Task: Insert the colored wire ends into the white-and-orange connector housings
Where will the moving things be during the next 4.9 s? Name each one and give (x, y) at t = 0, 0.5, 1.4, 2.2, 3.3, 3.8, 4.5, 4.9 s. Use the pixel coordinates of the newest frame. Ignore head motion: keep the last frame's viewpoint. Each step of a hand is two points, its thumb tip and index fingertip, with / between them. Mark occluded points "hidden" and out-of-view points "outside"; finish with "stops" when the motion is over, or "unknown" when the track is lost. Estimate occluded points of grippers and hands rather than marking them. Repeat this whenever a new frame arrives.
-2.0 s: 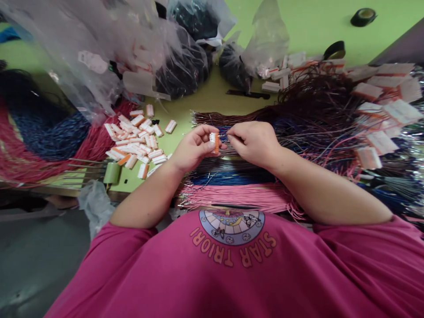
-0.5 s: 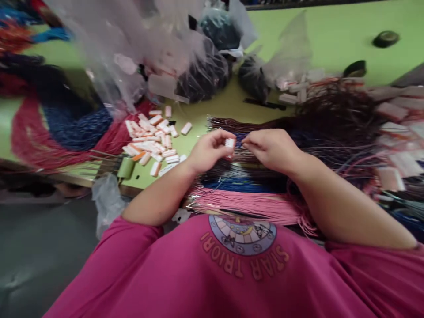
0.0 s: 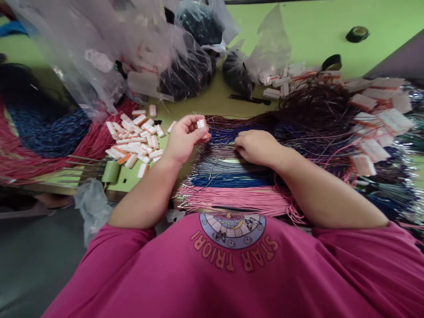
white-and-orange connector housing: (203, 128) (205, 131) (205, 130) (217, 144) (217, 144) (217, 143) (217, 143) (222, 146)
grey-brown wire: hidden (233, 145) (232, 147) (225, 149) (226, 146) (224, 145) (225, 146) (228, 148)
left hand: (207, 130)/(203, 119) (209, 133)/(206, 122) (208, 133)/(206, 122) (222, 146)/(218, 134) (224, 151)/(220, 138) (226, 151)/(219, 138) (224, 151)/(218, 138) (228, 151)/(225, 141)
right hand: (239, 147)/(237, 150) (238, 148)/(237, 151) (239, 148)/(234, 151) (227, 152)/(222, 156) (229, 143)/(227, 153) (227, 144)/(225, 153) (228, 146)/(227, 151) (229, 146)/(231, 152)

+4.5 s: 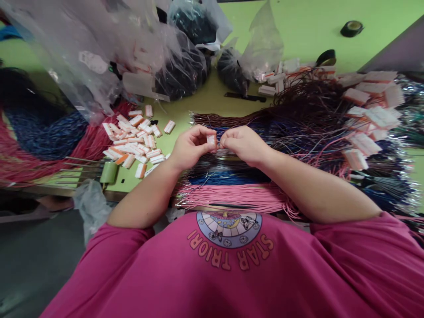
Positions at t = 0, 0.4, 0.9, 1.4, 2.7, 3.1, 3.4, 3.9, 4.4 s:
white-and-orange connector housing: (211, 141) (217, 144) (214, 141) (212, 136) (202, 133) (204, 133) (207, 139) (210, 142) (212, 143)
grey wire: hidden hidden hidden hidden (225, 157) (249, 158) (204, 182) (220, 143) (222, 144)
left hand: (218, 148)/(212, 136) (222, 149)/(219, 139) (220, 147)/(218, 136) (219, 142)/(216, 132) (206, 135)/(203, 124) (208, 138)/(204, 125) (213, 145)/(208, 129) (216, 147)/(212, 132) (217, 147)/(212, 135)
right hand: (222, 143)/(221, 149) (223, 143)/(225, 150) (217, 142)/(224, 150) (213, 140)/(221, 149) (230, 155)/(230, 156) (253, 159)/(250, 163) (216, 187)/(209, 190) (225, 144)/(223, 146) (226, 146)/(224, 150)

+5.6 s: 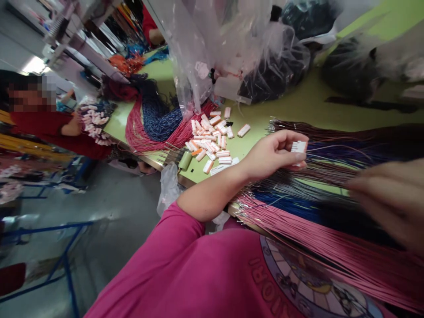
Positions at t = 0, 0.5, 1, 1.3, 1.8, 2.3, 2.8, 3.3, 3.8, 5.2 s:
white-and-orange connector housing: (299, 149) (293, 151) (294, 150) (294, 152) (297, 153) (298, 156) (302, 162) (306, 165) (306, 164) (302, 160)
blue wire: hidden (324, 210) (328, 210) (381, 221) (382, 235) (318, 210) (312, 228) (317, 173) (320, 171) hidden
left hand: (312, 157)/(307, 143) (299, 156)/(298, 140) (298, 157)/(299, 141) (300, 157)/(300, 142) (301, 160)/(303, 143) (305, 165)/(304, 146) (308, 170)/(309, 150) (319, 175)/(311, 153) (321, 179)/(311, 155) (307, 171)/(309, 149)

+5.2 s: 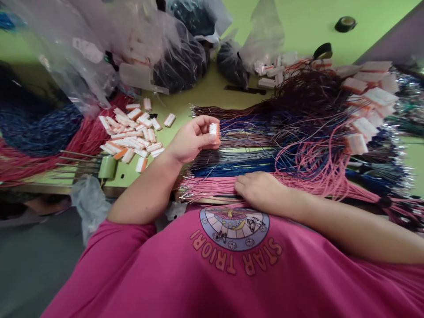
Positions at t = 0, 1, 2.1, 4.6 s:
pink wire: (235, 185) (225, 145) (226, 146) hidden
left hand: (219, 139)/(218, 123) (223, 142)/(220, 126) (229, 144)/(223, 130) (182, 127)/(173, 114)
right hand: (241, 191)/(242, 195) (229, 145)/(225, 150) (227, 147)/(226, 154) unknown

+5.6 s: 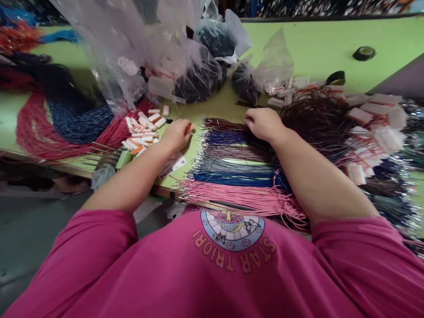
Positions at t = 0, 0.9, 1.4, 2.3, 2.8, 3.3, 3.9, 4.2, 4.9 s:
handful of white-and-orange connector housings: (189, 129) (175, 114) (212, 130) (220, 137) (223, 138) (223, 137) (223, 140) (214, 130) (209, 125)
dark brown wire: (246, 121) (244, 126) (241, 125) (232, 128) (230, 133) (230, 134) (230, 136) hidden hidden
left hand: (190, 132)/(191, 128) (176, 105)/(179, 107) (212, 119)/(222, 117) (226, 135)/(225, 127) (231, 143)/(227, 133) (229, 143)/(227, 132) (228, 144)/(228, 134) (221, 130)/(218, 121) (214, 122)/(210, 114)
right hand: (245, 119)/(243, 120) (247, 124)/(246, 127) (242, 128)/(238, 124) (235, 128)/(231, 133) (231, 135)/(232, 138) (230, 136)/(228, 140) (230, 135)/(228, 140) (239, 122)/(234, 125) (248, 135)/(243, 137)

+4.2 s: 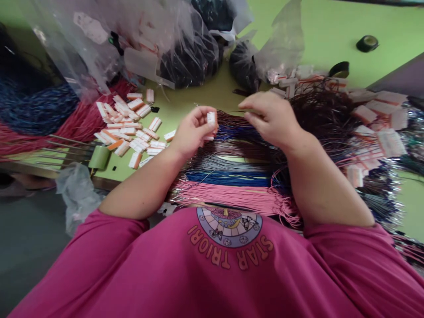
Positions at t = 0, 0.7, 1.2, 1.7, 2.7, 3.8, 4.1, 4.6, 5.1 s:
handful of white-and-orange connector housings: (211, 124) (205, 117) (205, 117) (216, 132) (221, 136) (213, 127) (216, 135) (217, 133) (216, 131)
dark brown wire: hidden (243, 125) (269, 113) (218, 161) (227, 131) hidden hidden hidden hidden
dark blue wire: hidden hidden hidden hidden hidden (218, 168) (230, 131) stops
left hand: (220, 124)/(216, 113) (212, 114)/(206, 103) (210, 115)/(206, 105) (222, 134)/(222, 118) (229, 142)/(225, 129) (221, 131)/(216, 117) (225, 135)/(222, 122) (226, 134)/(221, 122) (225, 137)/(220, 122)
right hand: (241, 116)/(234, 118) (247, 130)/(242, 131) (269, 118)/(261, 119) (226, 161)/(221, 170) (228, 133)/(228, 137) (226, 169)/(220, 172) (232, 136)/(224, 141) (235, 129)/(229, 129) (234, 132)/(230, 136)

